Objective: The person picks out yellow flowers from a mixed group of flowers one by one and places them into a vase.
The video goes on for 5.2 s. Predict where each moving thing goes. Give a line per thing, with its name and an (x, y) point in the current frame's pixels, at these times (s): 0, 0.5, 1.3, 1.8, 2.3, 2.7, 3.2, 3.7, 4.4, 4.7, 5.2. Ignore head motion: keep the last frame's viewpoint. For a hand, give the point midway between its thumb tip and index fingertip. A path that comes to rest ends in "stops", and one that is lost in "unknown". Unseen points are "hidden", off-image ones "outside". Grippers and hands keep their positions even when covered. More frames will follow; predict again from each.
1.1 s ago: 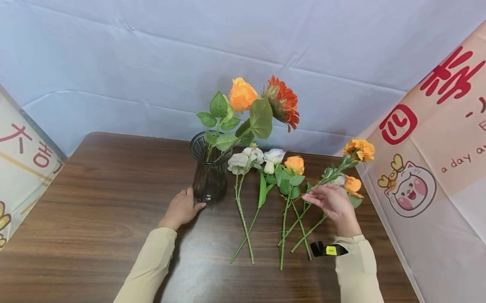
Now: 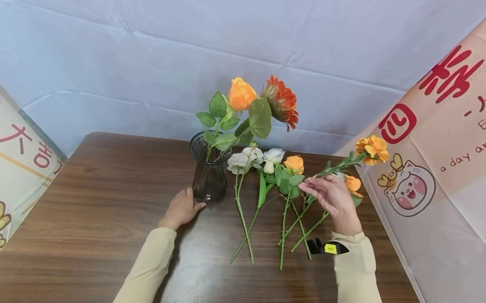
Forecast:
yellow-orange marigold: (371, 151) (377, 146) (392, 138) (397, 135) (394, 124) (389, 119) (367, 118) (353, 120) (332, 119) (325, 117) (314, 114)
right hand: (317, 179) (319, 169) (320, 148) (317, 138) (303, 137) (292, 136) (276, 142) (264, 147) (250, 150) (246, 150) (239, 152)

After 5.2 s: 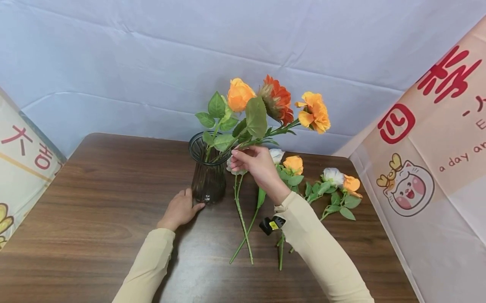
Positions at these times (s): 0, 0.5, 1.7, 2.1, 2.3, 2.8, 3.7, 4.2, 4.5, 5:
right hand: (238, 153) (242, 150) (244, 151) (251, 156) (256, 162) (278, 171) (296, 199) (293, 204) stops

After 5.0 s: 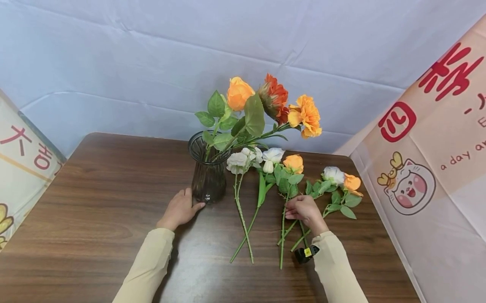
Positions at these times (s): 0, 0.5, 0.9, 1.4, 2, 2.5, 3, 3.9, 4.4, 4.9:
yellow-orange rose: (293, 165) (297, 166) (300, 165) (300, 166) (305, 167) (317, 163) (327, 162) (342, 165) (344, 166) (347, 163)
right hand: (291, 205) (292, 205) (292, 204) (293, 204) (293, 203) (296, 200) (298, 197) (304, 191) (303, 189) (305, 185)

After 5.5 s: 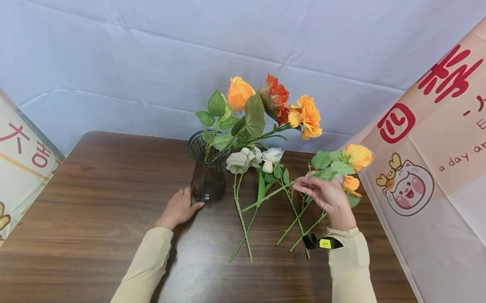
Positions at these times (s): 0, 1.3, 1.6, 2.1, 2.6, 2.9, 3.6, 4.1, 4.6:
yellow-orange rose: (357, 158) (365, 147) (364, 146) (363, 146) (358, 148) (359, 148) (366, 143) (368, 134) (369, 124)
right hand: (315, 173) (310, 158) (311, 152) (312, 142) (303, 141) (301, 141) (297, 135) (293, 128) (284, 130)

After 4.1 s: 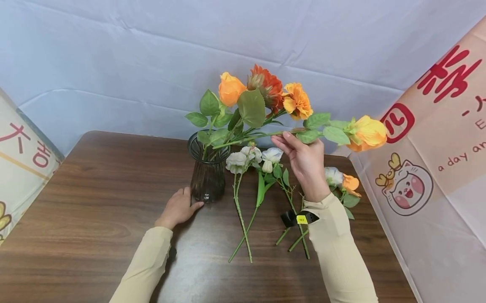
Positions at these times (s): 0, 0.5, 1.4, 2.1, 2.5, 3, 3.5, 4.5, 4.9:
yellow-orange rose: (367, 134) (367, 124) (352, 111) (329, 115) (321, 117) (314, 119) (311, 123) (312, 138) (312, 138)
right hand: (292, 128) (283, 129) (263, 137) (251, 144) (246, 147) (242, 149) (238, 152) (242, 158) (250, 164)

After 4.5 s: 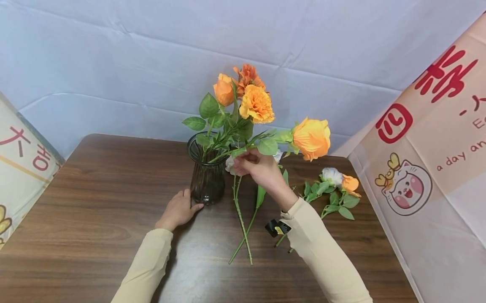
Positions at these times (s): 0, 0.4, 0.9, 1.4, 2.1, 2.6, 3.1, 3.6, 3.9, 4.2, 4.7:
right hand: (242, 160) (249, 166) (266, 170) (275, 179) (290, 194) (315, 201) (329, 211) (326, 218) stops

